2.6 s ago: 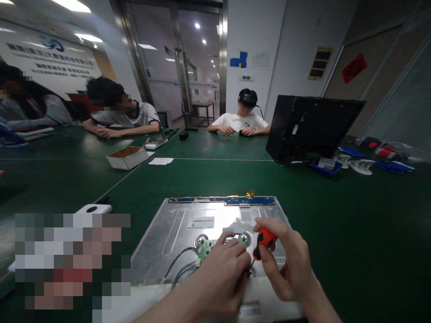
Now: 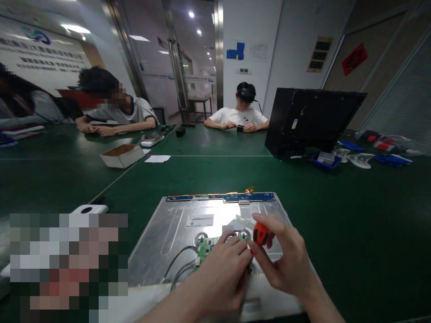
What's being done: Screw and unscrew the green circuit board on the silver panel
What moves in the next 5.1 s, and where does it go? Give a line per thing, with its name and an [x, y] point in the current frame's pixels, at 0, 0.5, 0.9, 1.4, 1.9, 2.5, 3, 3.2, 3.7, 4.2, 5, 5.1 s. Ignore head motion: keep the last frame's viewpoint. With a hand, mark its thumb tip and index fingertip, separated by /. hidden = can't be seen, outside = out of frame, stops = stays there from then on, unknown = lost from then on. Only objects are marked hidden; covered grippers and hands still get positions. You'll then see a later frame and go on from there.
left hand: [247, 280]/[256, 269] [246, 280]/[254, 272] [246, 277]/[254, 270] [241, 272]/[247, 271] [244, 273]/[252, 270] [245, 273]/[251, 269] [244, 274]/[252, 269] [244, 275]/[250, 272] [244, 276]/[248, 274] [244, 279]/[249, 275] [244, 278]/[248, 275] [246, 278]/[251, 273]

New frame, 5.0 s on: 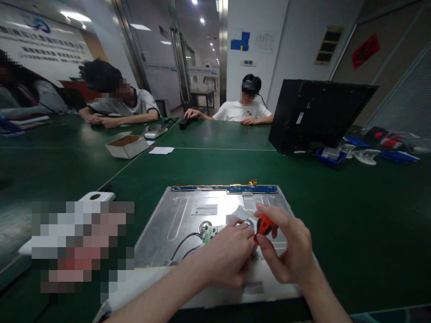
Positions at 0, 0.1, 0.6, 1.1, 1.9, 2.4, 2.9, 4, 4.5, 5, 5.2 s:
orange and black screwdriver: [262, 229] [264, 225] [266, 227] [265, 231] [266, 226] [268, 228] [259, 228] [257, 230] [261, 232] [272, 228] [268, 228]
right hand: [262, 236]/[258, 210] [264, 231]/[260, 207] [263, 233]/[259, 209] [263, 234]/[259, 210] [264, 226]/[261, 208] [261, 232]/[271, 216] [264, 235]/[258, 215] [260, 238]/[255, 216] [256, 237]/[253, 218] [265, 234]/[271, 214] [265, 227]/[267, 213]

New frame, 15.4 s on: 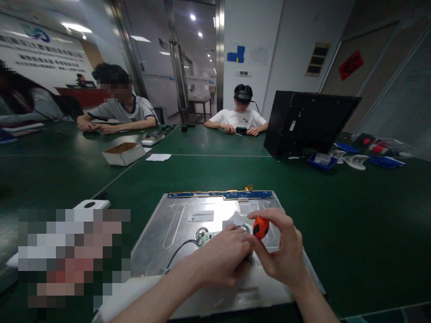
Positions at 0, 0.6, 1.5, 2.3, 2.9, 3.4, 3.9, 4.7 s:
right hand: [252, 236]/[257, 216] [253, 233]/[257, 217] [258, 235]/[256, 213] [256, 234]/[259, 216] [260, 233]/[257, 215] stops

